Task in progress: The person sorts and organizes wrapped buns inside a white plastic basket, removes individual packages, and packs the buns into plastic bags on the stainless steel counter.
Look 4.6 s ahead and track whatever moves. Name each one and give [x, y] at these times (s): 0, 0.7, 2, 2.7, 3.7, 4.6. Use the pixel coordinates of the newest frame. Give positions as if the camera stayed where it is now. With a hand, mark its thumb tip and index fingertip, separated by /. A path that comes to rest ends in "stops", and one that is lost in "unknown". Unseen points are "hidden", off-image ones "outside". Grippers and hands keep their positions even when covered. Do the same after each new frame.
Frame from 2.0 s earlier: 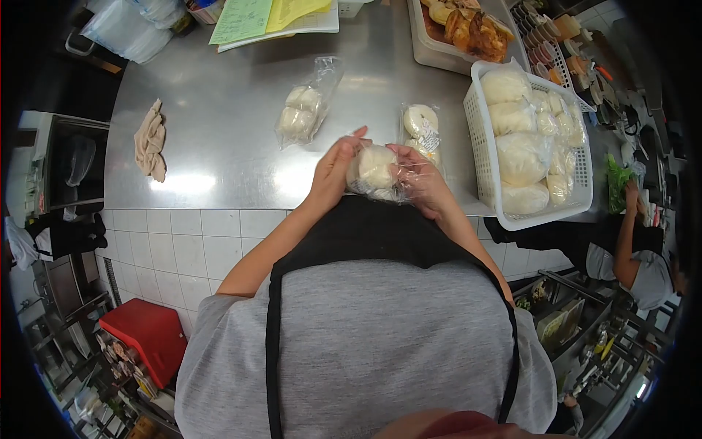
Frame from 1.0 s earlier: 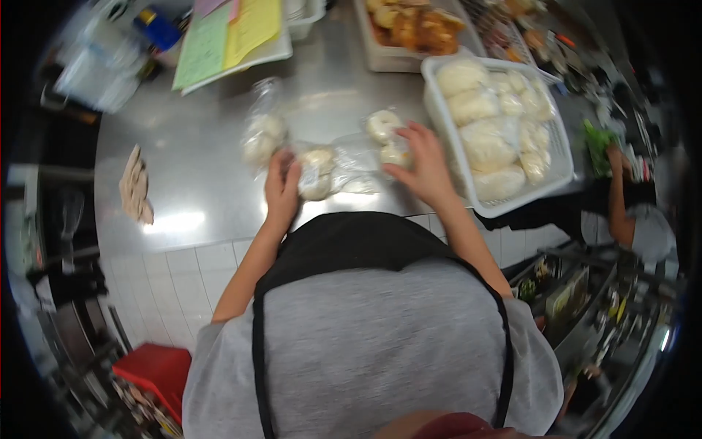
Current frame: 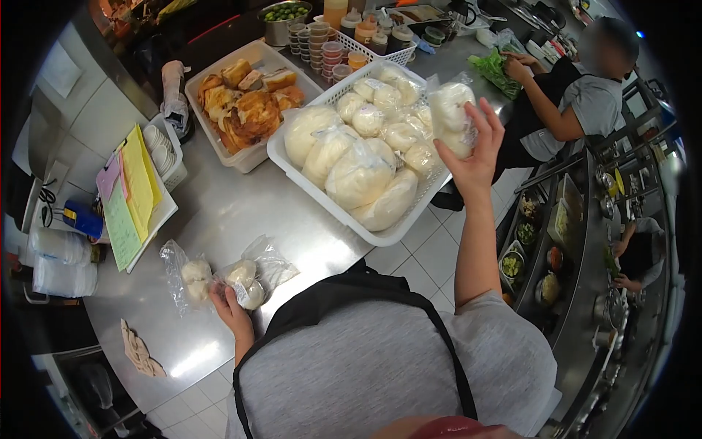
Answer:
sealed two-bun pack with orange dot: [453, 116] [451, 102] [432, 117] [450, 89] [420, 87] [425, 75]
sealed two-bun pack with pink sticker: [410, 146] [410, 146] [410, 146] [415, 106] [379, 97] [379, 97]
loose clear bag of buns with label: [248, 282] [244, 284] hidden [251, 262] stops
left hand: [225, 288]/[219, 279] [224, 289]/[219, 280] [305, 167]/[290, 143] [409, 123]/[422, 99] [409, 153]/[425, 144] [430, 139]/[439, 127]
right hand: [440, 142]/[468, 106] [449, 119]/[462, 91] [436, 133]/[438, 102] [448, 103]/[450, 80] [423, 100]/[416, 76] [428, 79]/[421, 63]

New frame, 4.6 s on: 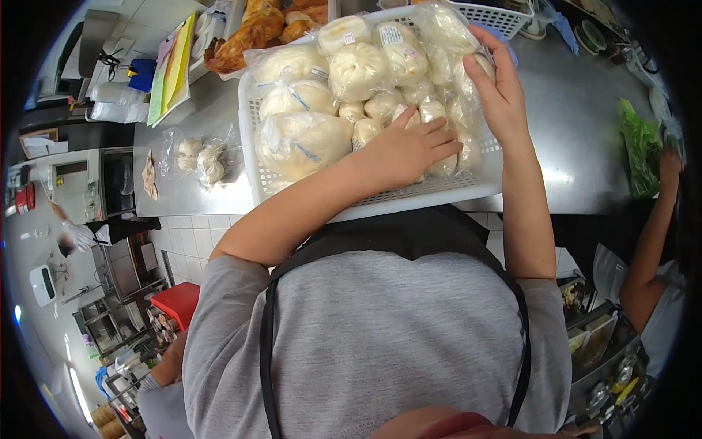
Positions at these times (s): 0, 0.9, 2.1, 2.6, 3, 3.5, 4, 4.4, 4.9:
sealed two-bun pack with orange dot: [465, 53] [458, 49] [441, 138] [443, 130] [446, 142] [456, 135] [478, 137] [470, 136] [459, 128]
sealed two-bun pack with pink sticker: [353, 59] [353, 53] [398, 145] [396, 132] [399, 142] [402, 133] [403, 156] [393, 153] [373, 138]
left hand: [424, 151]/[459, 143] [377, 65]/[327, 15] [428, 170]/[438, 143] [446, 168]/[452, 162] [417, 166]/[418, 158] [446, 182]/[454, 171] [442, 163]/[452, 161] [430, 167]/[436, 163] [464, 176]/[479, 172]
right hand: [462, 61]/[470, 30] [448, 80]/[502, 23] [485, 139]/[476, 133] [476, 138]/[476, 136] [488, 120]/[478, 108] [505, 109]/[494, 94] [506, 111]/[499, 98] stops

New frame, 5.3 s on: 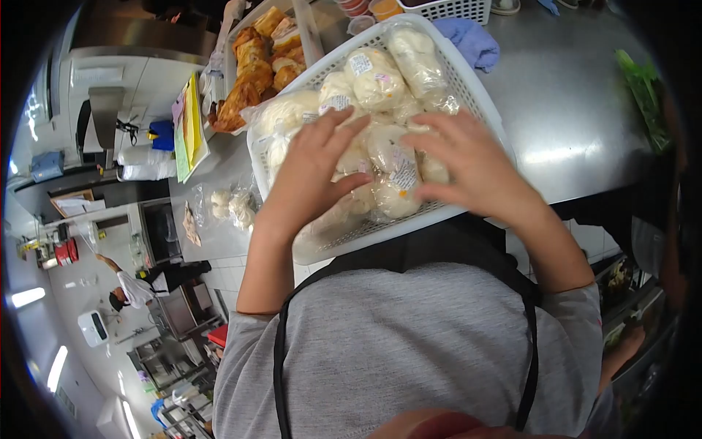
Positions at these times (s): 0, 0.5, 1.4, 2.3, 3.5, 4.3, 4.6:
sealed two-bun pack with orange dot: [393, 170] [402, 154] [537, 74] [545, 96] [504, 115] stops
sealed two-bun pack with pink sticker: [353, 176] [350, 171] [360, 174] [356, 170] [374, 145] [472, 108] [504, 93]
left hand: [365, 176]/[367, 120] [350, 196]/[344, 148] [357, 220]/[357, 166] [357, 216]/[353, 166] [364, 207]/[328, 172] [336, 193]/[311, 142] [346, 184]/[341, 154]
right hand: [427, 180]/[414, 144] [427, 178]/[403, 135] [533, 85]/[550, 45] [541, 98]/[580, 94] [379, 182]/[399, 99] [485, 109]/[480, 83] [521, 99]/[528, 76]

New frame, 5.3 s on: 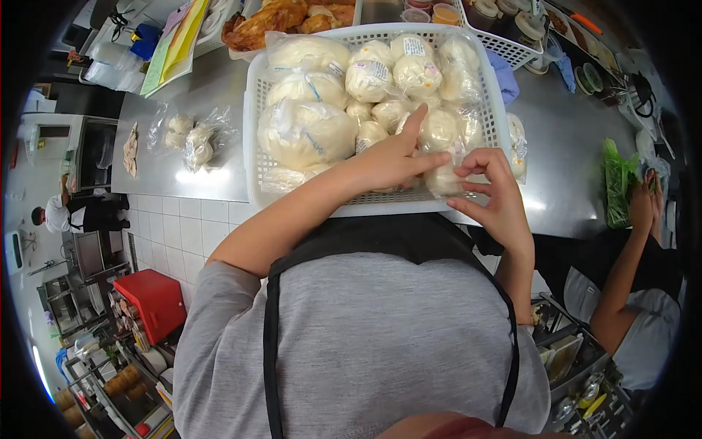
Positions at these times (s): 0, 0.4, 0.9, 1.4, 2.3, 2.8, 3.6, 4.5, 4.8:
sealed two-bun pack with orange dot: [516, 148] [516, 148] [516, 148] [516, 148] [516, 148] [516, 148] [519, 133] [586, 99] [238, 13]
sealed two-bun pack with pink sticker: [442, 154] [443, 152] [266, 58] [265, 73] [275, 72] [402, 154] [398, 137] stops
left hand: [445, 166]/[420, 112] [434, 179]/[412, 99] [263, 90]/[202, 53] [260, 105]/[205, 77] [274, 106]/[219, 69] [394, 173]/[388, 109] [360, 177]/[352, 115] [145, 121]/[136, 103] [82, 106]/[77, 103]
right hand: [451, 202]/[464, 164] [463, 189]/[477, 164] [413, 170]/[411, 151] [396, 174]/[364, 138] [413, 180]/[394, 152] [459, 160]/[459, 133] [502, 158]/[523, 138] [576, 120]/[605, 110] [211, 74]/outside

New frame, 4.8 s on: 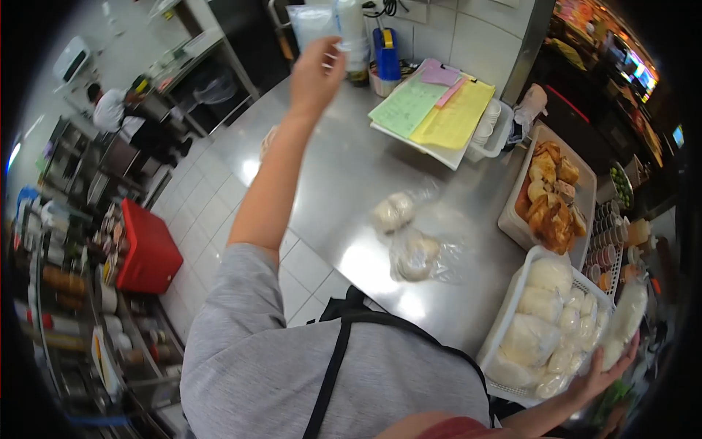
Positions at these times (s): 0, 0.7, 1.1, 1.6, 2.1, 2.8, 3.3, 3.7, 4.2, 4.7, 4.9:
sealed two-bun pack with orange dot: [623, 322] [497, 276] [473, 268] [466, 278] [464, 252] [457, 284] [470, 281] [488, 301] [497, 299] [518, 311] [485, 343]
thin translucent plastic bag with blue print: hidden hidden outside [348, 9] outside [459, 218] [485, 213] [488, 229] [495, 258] [514, 310] [487, 334]
left hand: [345, 54]/[341, 41] outside outside outside outside [461, 214]/[456, 201] [451, 192]/[473, 194] [474, 218]/[498, 217] [473, 312]/[516, 300] [505, 318]/[546, 282] [501, 328]/[540, 318]
right hand: [604, 348]/[635, 331] [474, 291]/[513, 275] [457, 284]/[486, 267] [451, 289]/[477, 277] [445, 252]/[487, 240] [464, 246]/[468, 243] [463, 288]/[483, 273] [504, 325]/[505, 294] [512, 315]/[505, 299] [508, 334]/[549, 315] [522, 339]/[530, 322]

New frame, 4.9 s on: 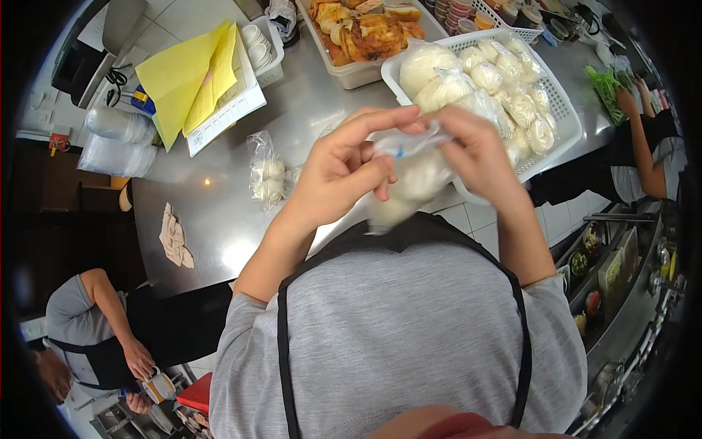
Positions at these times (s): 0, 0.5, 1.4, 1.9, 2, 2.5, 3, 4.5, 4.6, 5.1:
sealed two-bun pack with orange dot: [408, 187] [459, 59] [468, 65] stops
long clear bag of buns: [267, 178] [267, 178] [301, 135] [298, 159] [282, 164] [260, 214] [252, 214] [254, 192] [244, 192] [235, 200]
thin translucent plastic bag with blue print: [408, 176] [455, 47] [464, 57] stops
left hand: [388, 166]/[411, 115] [228, 172]/[203, 157] [253, 181]/[227, 137] [275, 181]/[247, 152] [251, 184]/[231, 155] [213, 249]/[208, 212] [211, 243]/[227, 222] [227, 229]/[196, 221] [232, 236]/[197, 222] [247, 227]/[243, 220]
right hand: [438, 144]/[423, 125] [447, 61]/[435, 50] [257, 99]/[264, 105] [279, 122]/[288, 117] [270, 113]/[279, 124] [264, 222]/[261, 218] [226, 226]/[225, 210] [235, 203]/[236, 199] [233, 195]/[239, 193] [232, 213]/[235, 206]

